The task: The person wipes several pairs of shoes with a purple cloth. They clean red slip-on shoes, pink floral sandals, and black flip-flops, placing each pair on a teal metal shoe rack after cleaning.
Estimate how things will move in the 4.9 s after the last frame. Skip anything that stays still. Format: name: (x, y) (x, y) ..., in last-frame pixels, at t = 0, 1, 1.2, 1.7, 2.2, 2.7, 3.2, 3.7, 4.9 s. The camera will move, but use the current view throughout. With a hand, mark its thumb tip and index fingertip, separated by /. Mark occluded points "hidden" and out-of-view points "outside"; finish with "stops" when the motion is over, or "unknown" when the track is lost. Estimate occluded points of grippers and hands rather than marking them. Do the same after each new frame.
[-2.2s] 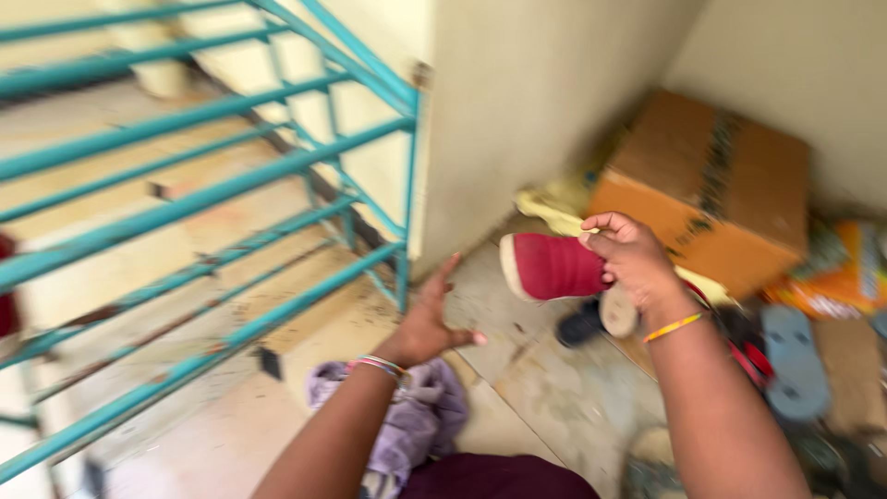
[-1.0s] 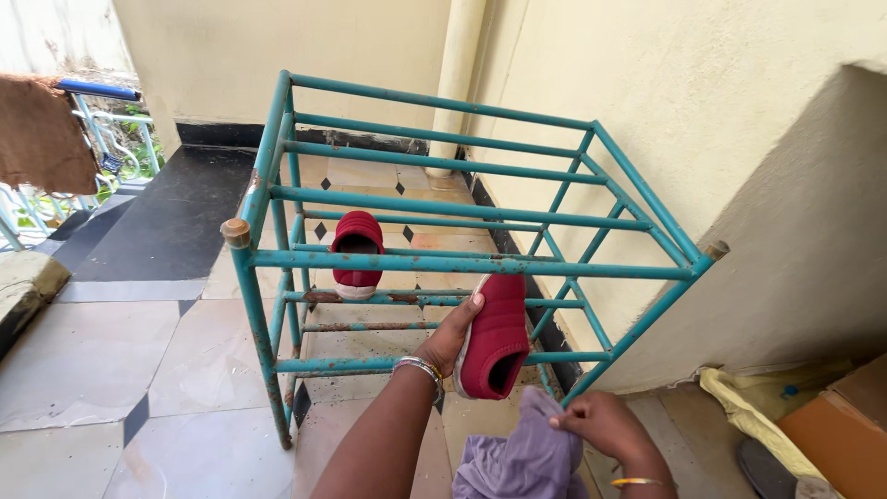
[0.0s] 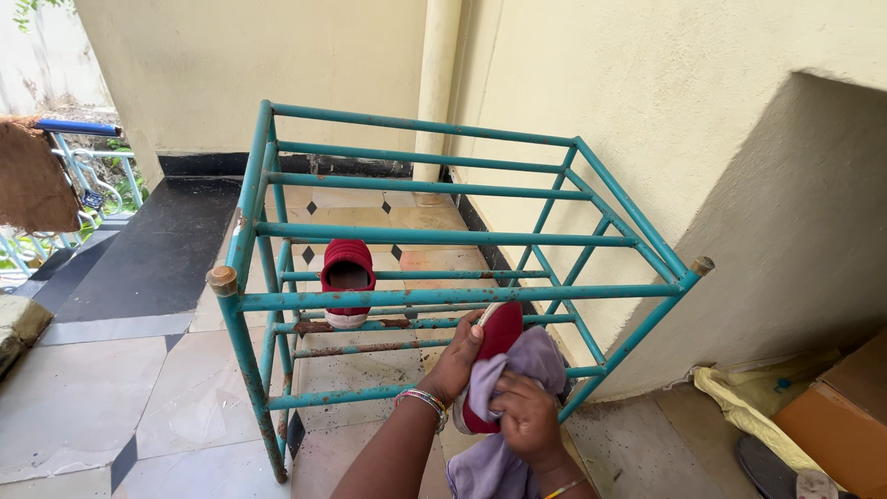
red slip-on shoe: (492, 353) (497, 362) (499, 371) (481, 330) (463, 339) (479, 346) (508, 376) (479, 420) (488, 365)
purple cloth: (513, 409) (507, 472) (531, 425) (485, 424) (503, 457) (501, 447) (480, 420) (518, 400) (507, 464)
left hand: (476, 323)/(487, 309) (471, 314)/(480, 303) (484, 324)/(489, 310) (445, 307)/(487, 320) (417, 306)/(459, 303) (443, 300)/(479, 307) (508, 367)/(518, 331) (509, 356)/(519, 333) (466, 309)/(499, 319)
right hand: (512, 402)/(498, 398) (528, 431)/(525, 445) (568, 364)/(567, 360) (459, 414)/(446, 383) (529, 396)/(533, 381) (540, 387)/(555, 370) (493, 406)/(473, 384) (498, 379)/(500, 352) (522, 367)/(502, 370)

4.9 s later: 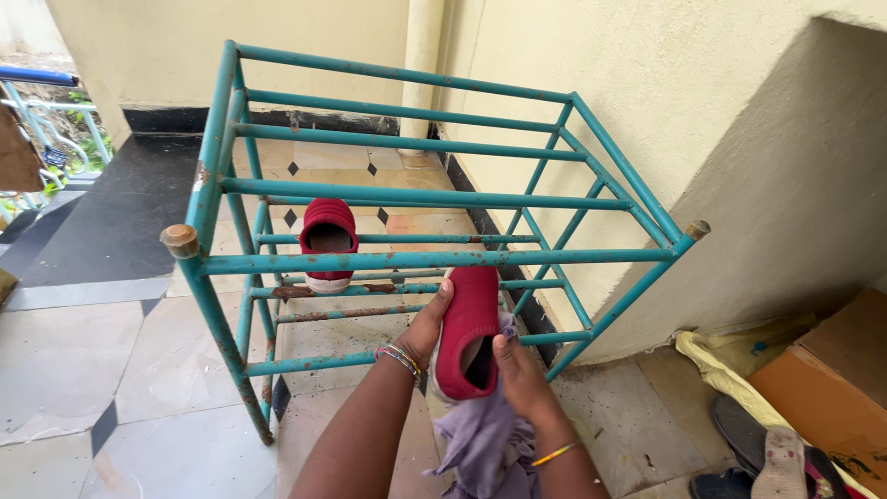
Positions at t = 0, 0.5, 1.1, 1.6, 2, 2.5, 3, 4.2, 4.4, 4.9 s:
red slip-on shoe: (468, 333) (466, 322) (479, 332) (475, 327) (486, 339) (472, 329) (458, 320) (503, 344) (477, 320) (476, 316)
purple cloth: (485, 432) (471, 434) (541, 395) (479, 417) (492, 421) (488, 375) (516, 422) (519, 425) (503, 411) (584, 415)
left hand: (446, 275)/(481, 285) (436, 274)/(456, 266) (466, 284)/(474, 279) (458, 285)/(470, 272) (471, 292)/(477, 279) (496, 319)/(498, 295) (417, 272)/(458, 280) (488, 310)/(481, 290) (479, 300)/(472, 273) (458, 292)/(469, 272)
right hand: (503, 335)/(483, 337) (510, 331)/(495, 317) (563, 325)/(587, 310) (471, 404)/(477, 347) (516, 367)/(517, 369) (479, 350)/(492, 312) (563, 357)/(559, 335) (554, 375)/(540, 347) (520, 357)/(519, 327) (601, 350)/(596, 322)

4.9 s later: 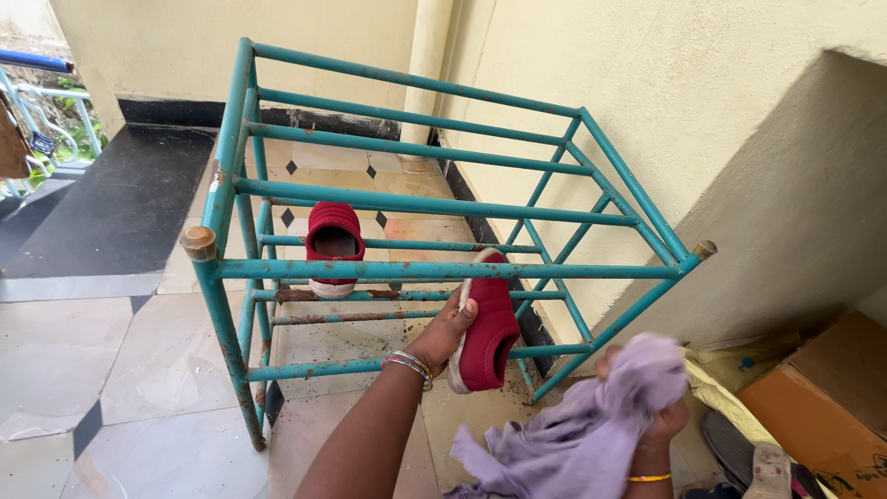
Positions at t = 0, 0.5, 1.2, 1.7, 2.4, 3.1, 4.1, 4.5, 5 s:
red slip-on shoe: (485, 324) (485, 299) (459, 309) (476, 323) (497, 347) (469, 309) (485, 304) (483, 302) (453, 313)
purple cloth: (589, 430) (466, 380) (504, 404) (513, 411) (532, 411) (508, 427) (475, 396) (471, 428) (472, 427)
left hand: (470, 300)/(479, 279) (459, 286)/(475, 277) (422, 277)/(463, 284) (453, 288)/(481, 292) (497, 318)/(505, 301) (440, 273)/(474, 281) (478, 300)/(477, 275) (451, 279)/(464, 269) (417, 279)/(448, 273)
right hand: (609, 366)/(605, 337) (459, 380)/(460, 357) (526, 351)/(526, 329) (563, 351)/(568, 325) (572, 329)/(584, 303) (558, 330)/(539, 323) (480, 355)/(481, 317) (496, 386)/(484, 391) (503, 368)/(500, 329)

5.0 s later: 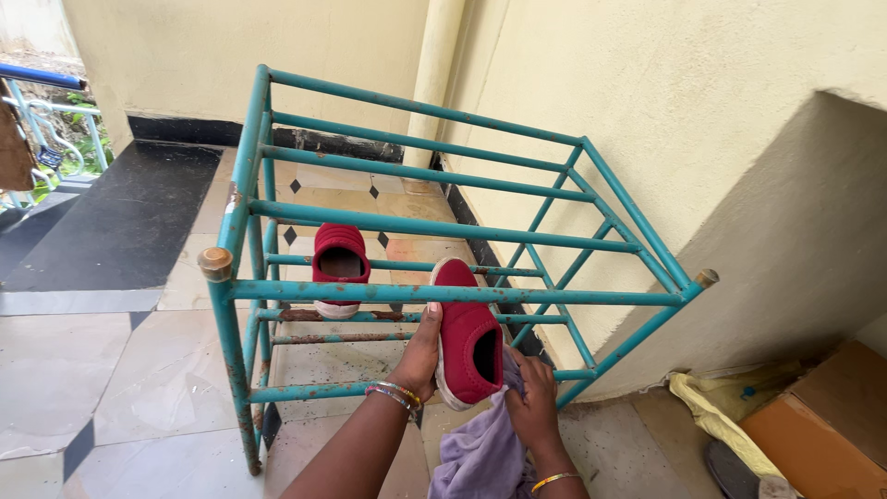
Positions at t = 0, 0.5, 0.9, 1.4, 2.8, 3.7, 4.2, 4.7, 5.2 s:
red slip-on shoe: (464, 333) (446, 359) (444, 376) (443, 378) (429, 332) (458, 335) (450, 339) (481, 325) (463, 323)
purple cloth: (482, 446) (486, 412) (456, 448) (464, 447) (451, 418) (475, 440) (471, 445) (470, 444) (464, 448)
left hand: (430, 299)/(458, 293) (437, 326)/(443, 314) (442, 324)/(452, 325) (458, 374)/(457, 318) (414, 309)/(437, 311) (450, 310)/(481, 311) (451, 309)/(466, 293) (441, 313)/(462, 298) (454, 307)/(449, 301)
right hand: (512, 386)/(508, 348) (531, 347)/(535, 326) (459, 335)/(451, 311) (458, 343)/(435, 323) (479, 313)/(482, 291) (473, 385)/(475, 360) (461, 422)/(488, 339) (534, 363)/(514, 336) (480, 402)/(480, 388)

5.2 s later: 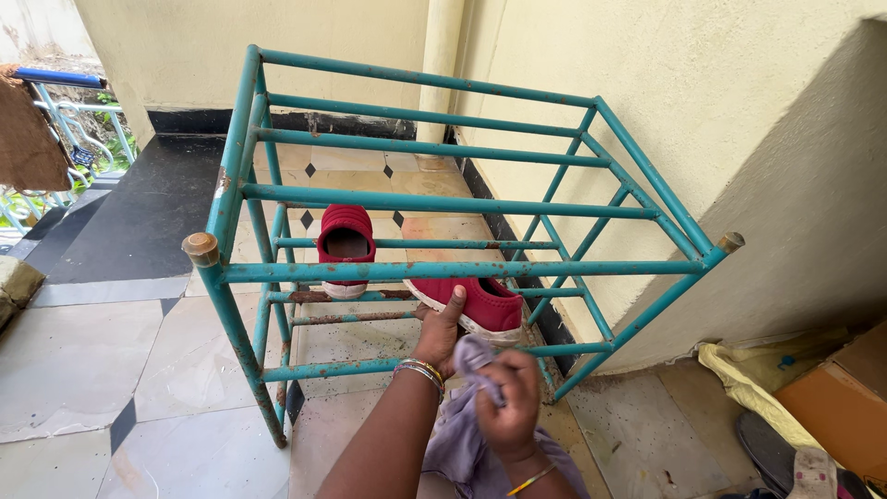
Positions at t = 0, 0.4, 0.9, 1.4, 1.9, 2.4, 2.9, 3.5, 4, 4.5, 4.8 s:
red slip-on shoe: (468, 302) (475, 300) (497, 306) (512, 307) (502, 345) (500, 317) (504, 314) (510, 347) (493, 371) (485, 324) (481, 313)
purple cloth: (468, 430) (466, 428) (494, 442) (493, 448) (490, 431) (485, 432) (485, 424) (518, 437) (522, 412) (506, 418) (552, 401)
left hand: (458, 286)/(455, 280) (479, 290)/(443, 291) (482, 304)/(462, 287) (498, 313)/(484, 284) (503, 318)/(512, 304) (475, 288)/(502, 284) (490, 305)/(503, 296) (510, 327)/(525, 322) (509, 337)/(518, 317) (475, 284)/(504, 297) (454, 273)/(492, 283)
right hand: (485, 383)/(484, 368) (480, 380)/(476, 364) (539, 383)/(523, 389) (512, 406)/(497, 401) (510, 353)/(505, 310) (501, 370)/(487, 327) (508, 356)/(484, 323) (517, 370)/(491, 355) (525, 341)/(516, 313) (521, 345)/(514, 339) (599, 330)/(606, 305)

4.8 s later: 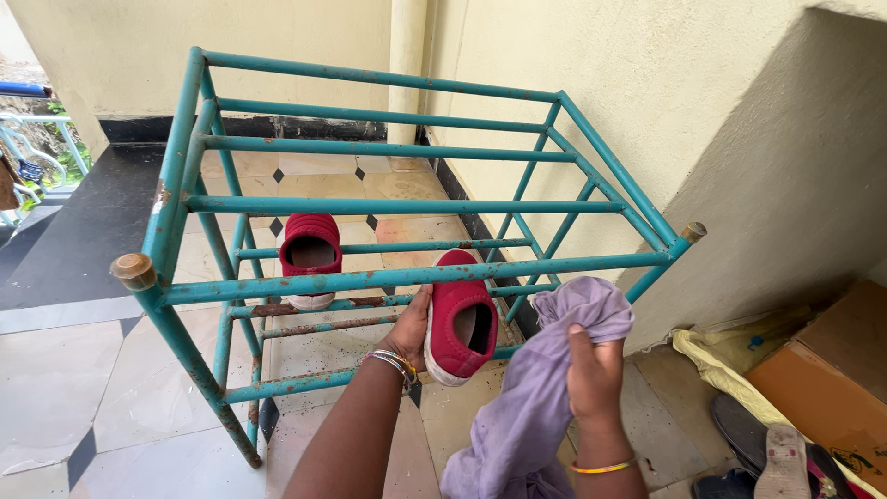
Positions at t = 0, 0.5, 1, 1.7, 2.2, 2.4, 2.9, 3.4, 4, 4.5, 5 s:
red slip-on shoe: (459, 316) (463, 313) (463, 317) (475, 315) (463, 292) (441, 300) (455, 304) (473, 325) (467, 302) (427, 315) (270, 244)
purple cloth: (534, 402) (469, 434) (471, 441) (513, 422) (457, 439) (467, 444) (475, 433) (501, 391) (465, 464) stops
left hand: (428, 277)/(469, 284) (436, 276)/(477, 287) (440, 285)/(477, 295) (455, 292)/(479, 289) (431, 281)/(464, 293) (410, 284)/(439, 280) (432, 283)/(463, 282) (459, 304)/(470, 288) (438, 287)/(470, 290) (397, 298)/(429, 289) (349, 341)/(341, 331)
right hand: (576, 327)/(583, 301) (459, 409)/(474, 342) (448, 381)/(463, 337) (555, 343)/(555, 320) (435, 375)/(423, 352) (489, 365)/(483, 357) (503, 352)/(510, 333) (536, 290)/(527, 272) (496, 313)/(488, 285) (411, 395)/(437, 344) (248, 300)/(281, 250)

